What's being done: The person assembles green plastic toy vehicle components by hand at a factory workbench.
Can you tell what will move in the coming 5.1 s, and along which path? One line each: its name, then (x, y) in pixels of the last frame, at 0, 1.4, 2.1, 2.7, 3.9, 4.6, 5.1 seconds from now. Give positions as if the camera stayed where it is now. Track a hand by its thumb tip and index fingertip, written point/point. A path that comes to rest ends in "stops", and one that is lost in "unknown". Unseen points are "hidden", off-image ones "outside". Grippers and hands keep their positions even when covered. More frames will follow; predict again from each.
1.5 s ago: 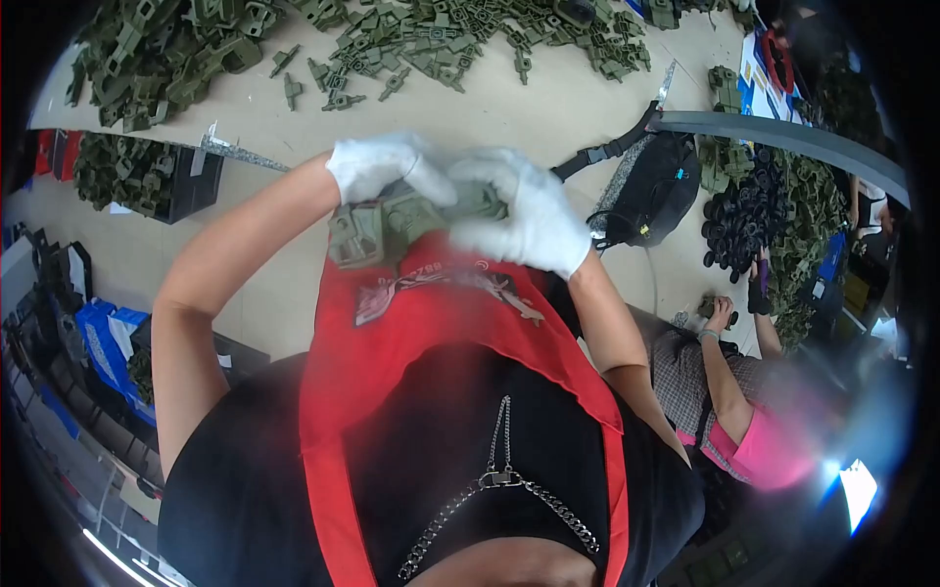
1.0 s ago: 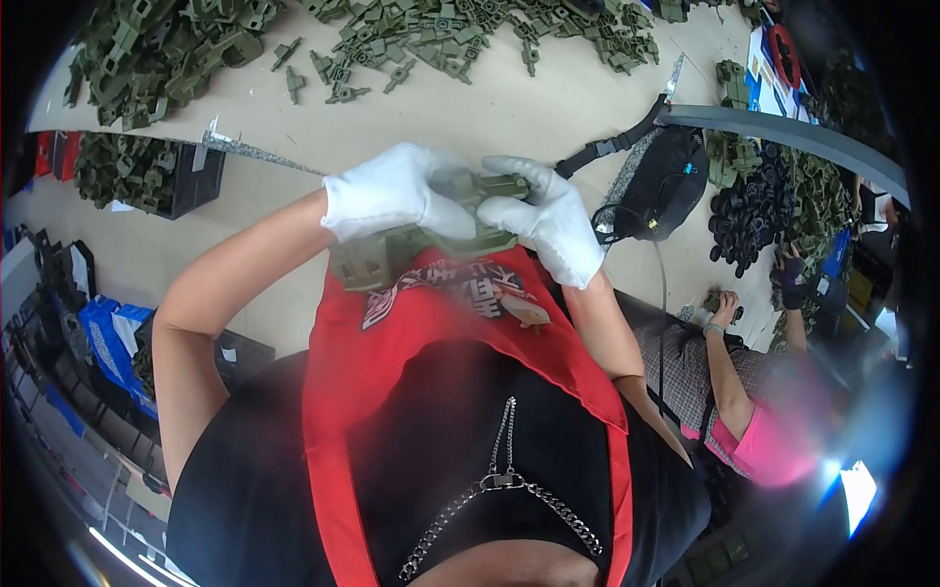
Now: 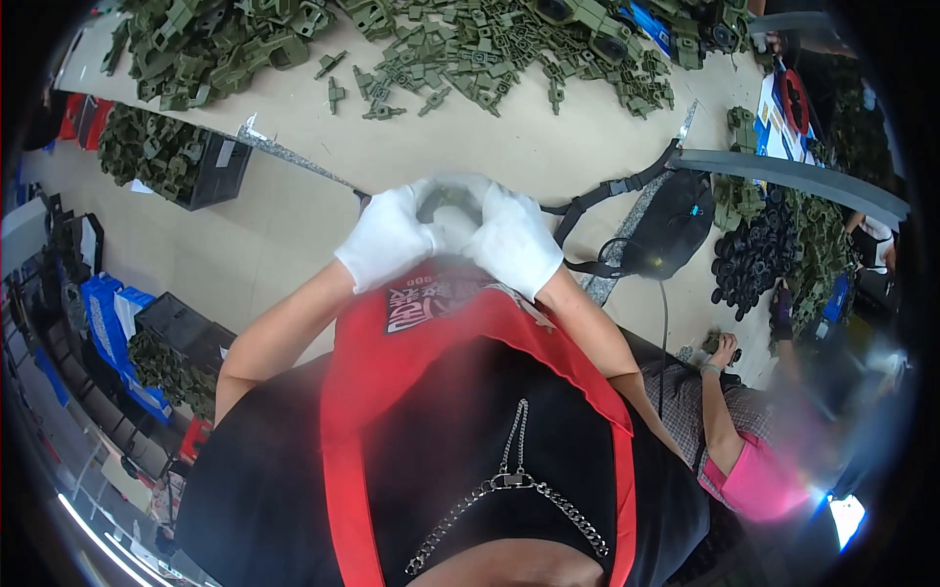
green toy jeep assembly: (449, 210) (742, 106) (735, 76) stops
green toy jeep body shell: hidden hidden outside (493, 53) (458, 135) (478, 165) (459, 168)
green toy jeep chassis plate: hidden hidden hidden (528, 64) (507, 152) stops
small green plastic fitting: hidden hidden hidden hidden (560, 96) (508, 122) hidden
left hand: (462, 234)/(453, 190) (476, 113)/(438, 64) outside (514, 87)/(468, 26) (477, 135)/(466, 96) (508, 178)/(477, 124) (471, 167)/(477, 142)
right hand: (444, 220)/(444, 185) (757, 109)/(744, 88) (516, 46)/(524, 27) (504, 119)/(539, 85) (551, 110)/(567, 98) (520, 122)/(528, 121) (546, 78)/(559, 71)

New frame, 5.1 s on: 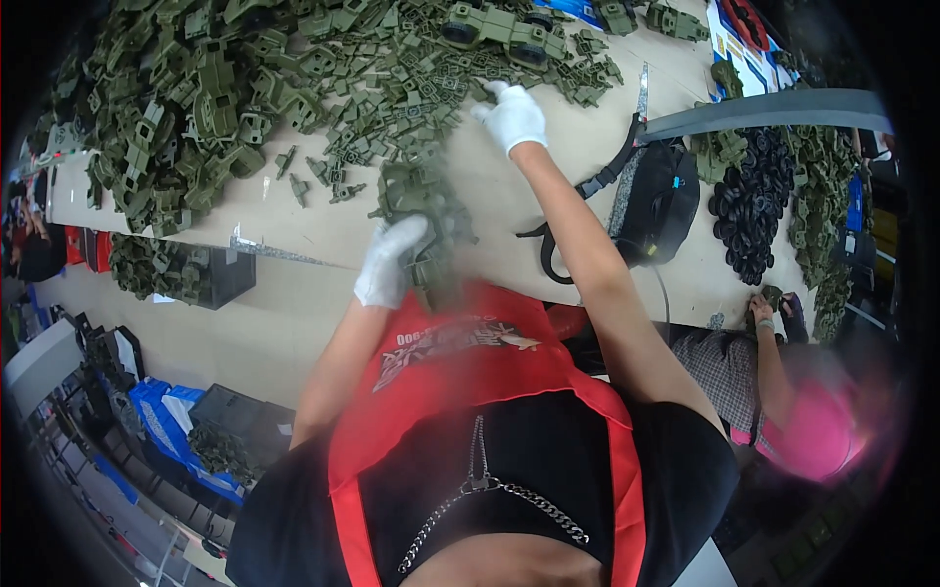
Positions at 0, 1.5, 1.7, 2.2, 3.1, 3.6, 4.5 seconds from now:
green toy jeep body shell: (419, 232) (391, 253) (378, 243) (397, 223) (436, 249) (447, 277) (443, 265)
green toy jeep chassis plate: (452, 213) (452, 213) (435, 194) (406, 227) (440, 260) (438, 283) (431, 270)
small green plastic fitting: (483, 94) (433, 281) hidden hidden hidden hidden hidden
left hand: (426, 230)/(430, 199) (414, 271)/(414, 256) (364, 234)/(382, 219) (338, 238)/(391, 207) (422, 293)/(401, 247) (465, 303)/(450, 266) (444, 308)/(428, 257)
right hand: (482, 104)/(493, 92) (437, 270)/(453, 273) (436, 182)/(454, 168) (426, 210)/(417, 179) (471, 273)/(469, 208) (466, 278)/(454, 234) (435, 295)/(430, 252)

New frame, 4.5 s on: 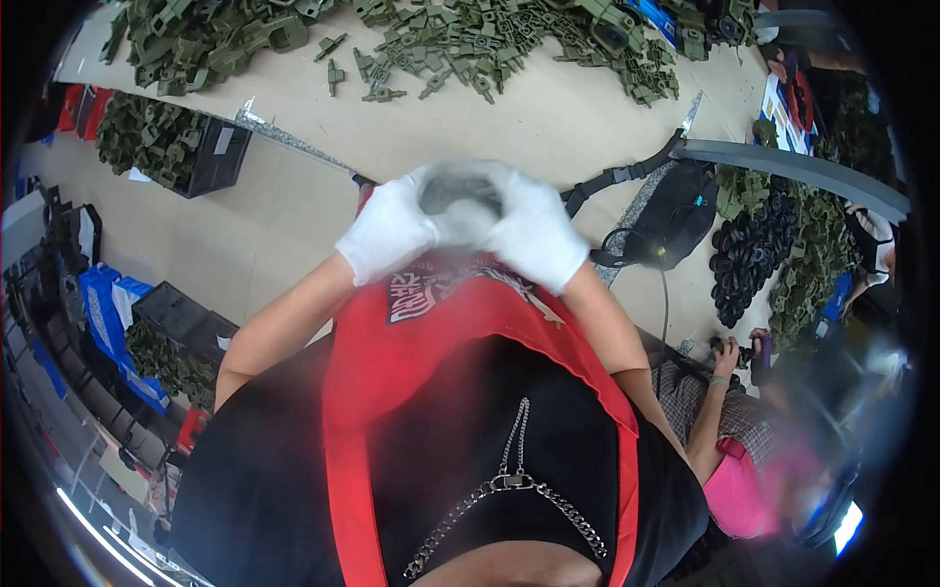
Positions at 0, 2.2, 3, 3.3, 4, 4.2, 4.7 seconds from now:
green toy jeep body shell: (460, 198) (752, 71) stops
green toy jeep chassis plate: (460, 191) (752, 71) stops
green toy jeep body shell: hidden outside outside (513, 49) (562, 27) (630, 52) (588, 87)
green toy jeep chassis plate: hidden (515, 43) (484, 111) (513, 96) (554, 127) stops
left hand: (472, 229)/(465, 175) (493, 167)/(513, 118) (337, 62)/(285, 73) (474, 145)/(450, 77) (456, 105)/(470, 40) (519, 97)/(528, 69) (518, 118)/(494, 54)
right hand: (462, 215)/(467, 171) (504, 73)/(480, 76) (489, 147)/(486, 129) (498, 150)/(499, 128) (569, 72)/(577, 66) (510, 81)/(520, 69) (561, 85)/(571, 85)

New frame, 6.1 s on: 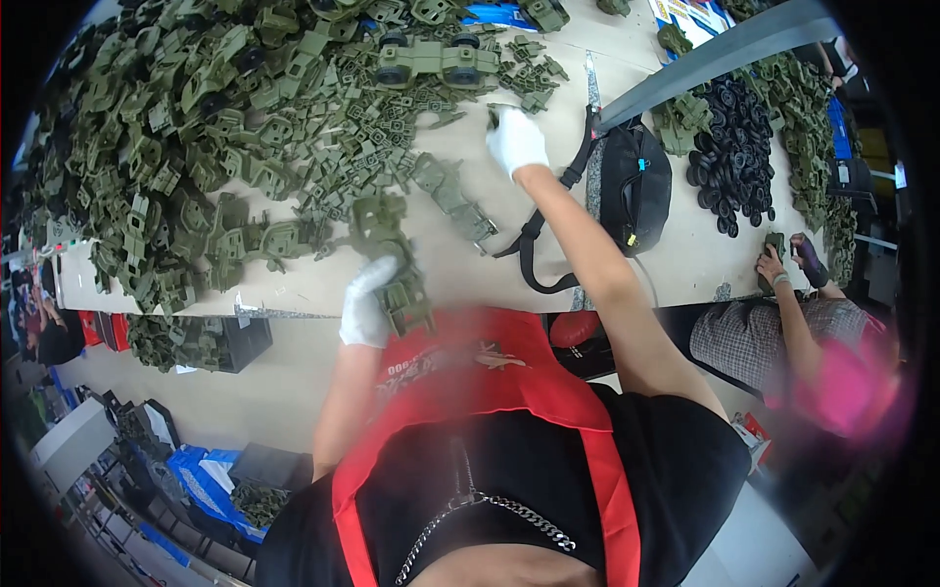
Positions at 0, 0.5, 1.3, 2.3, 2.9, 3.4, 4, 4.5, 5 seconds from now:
green toy jeep body shell: (391, 264) (368, 298) (368, 318) (362, 290) (380, 308) (362, 304) (398, 330) (401, 333) (417, 328)
green toy jeep chassis plate: (454, 201) (454, 201) (454, 201) (506, 209) (400, 283) (382, 264) (411, 302) (415, 315) (427, 317)
small green plastic fitting: (493, 117) (458, 228) (425, 320) hidden hidden hidden hidden hidden hidden
left hand: (384, 259)/(403, 240) (384, 272)/(392, 258) (411, 312)/(403, 283) (368, 271)/(375, 241) (339, 308)/(396, 231) (386, 259)/(377, 208) (402, 293)/(373, 239) (450, 338)/(422, 284) (448, 338)/(412, 287)
right hand: (491, 128)/(494, 116) (457, 214)/(462, 208) (433, 317)/(437, 309) (492, 186)/(522, 157) (420, 271)/(412, 254) (374, 241)/(358, 222) (458, 297)/(442, 239) (462, 325)/(428, 251) (471, 318)/(437, 251)

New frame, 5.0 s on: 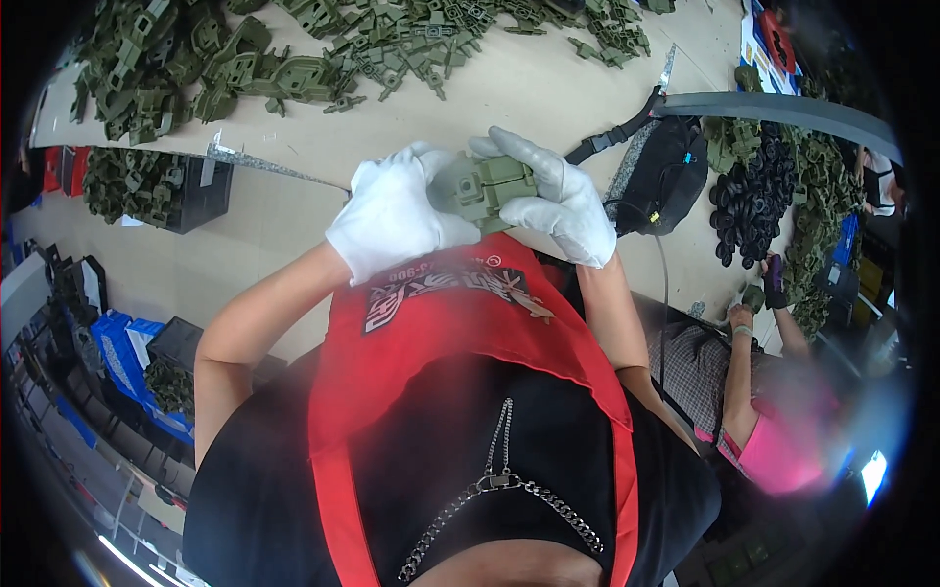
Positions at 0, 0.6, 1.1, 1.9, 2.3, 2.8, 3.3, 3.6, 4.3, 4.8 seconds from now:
green toy jeep body shell: (463, 194) (477, 171) (419, 199) (494, 143) (696, 44) (727, 56) stops
green toy jeep chassis plate: (463, 194) (477, 177) (417, 192) (494, 143) (696, 44) (727, 56) stops
green toy jeep body shell: (301, 78) (301, 78) (301, 78) (301, 78) (301, 78) (309, 74) (400, 14) (393, 51) (445, 64) (448, 142)
green toy jeep chassis plate: hidden hidden hidden hidden hidden hidden (421, 38) (436, 91) (488, 86) (488, 86)
small green plastic fitting: hidden hidden hidden hidden hidden hidden hidden hidden (588, 59) (488, 79)
left hand: (466, 230)/(442, 163) (418, 194)/(397, 131) (424, 215)/(411, 179) (431, 122)/(443, 112) (437, 156)/(412, 121) (306, 61)/(279, 81) (413, 69)/(403, 49) (414, 101)/(382, 80) (417, 89)/(442, 72) (461, 128)/(431, 72)
right hand: (504, 216)/(495, 132) (554, 170)/(549, 139) (416, 208)/(420, 164) (470, 168)/(477, 93) (728, 43)/(696, 24) (528, 21)/(526, 13) (423, 86)/(437, 63) (441, 94)/(457, 73) (583, 62)/(596, 58) (486, 98)/(486, 83)

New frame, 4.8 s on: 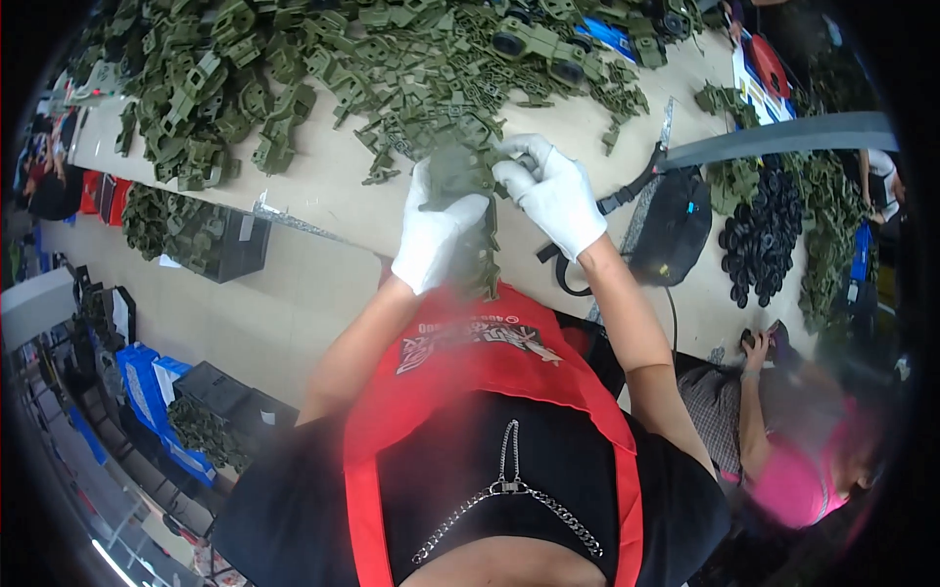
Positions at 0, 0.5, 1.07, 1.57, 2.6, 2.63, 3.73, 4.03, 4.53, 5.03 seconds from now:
green toy jeep body shell: (464, 217) (466, 226) (484, 215) (438, 220) (422, 240) (420, 242) (439, 212) (444, 200) (452, 211) (427, 169)
green toy jeep chassis plate: (502, 163) (502, 163) (502, 163) (502, 163) (502, 163) (502, 163) (516, 185) (533, 183) (466, 199) (454, 180)
small green plastic fitting: (501, 158) (496, 178) (506, 176) hidden hidden hidden hidden hidden hidden hidden
left hand: (480, 202)/(453, 154) (481, 209)/(463, 171) (495, 219)/(480, 182) (443, 217)/(453, 213) (448, 259)/(450, 248) (447, 260)/(451, 248) (441, 211)/(445, 190) (408, 200)/(449, 182) (455, 199)/(465, 172) (445, 188)/(456, 154)
right hand: (500, 176)/(499, 162) (499, 188)/(509, 183) (510, 181)/(518, 178) (551, 171)/(548, 161) (468, 276)/(478, 265) (467, 277)/(478, 267) (513, 198)/(529, 177) (529, 170)/(530, 154) (479, 195)/(472, 179) (491, 199)/(491, 164)

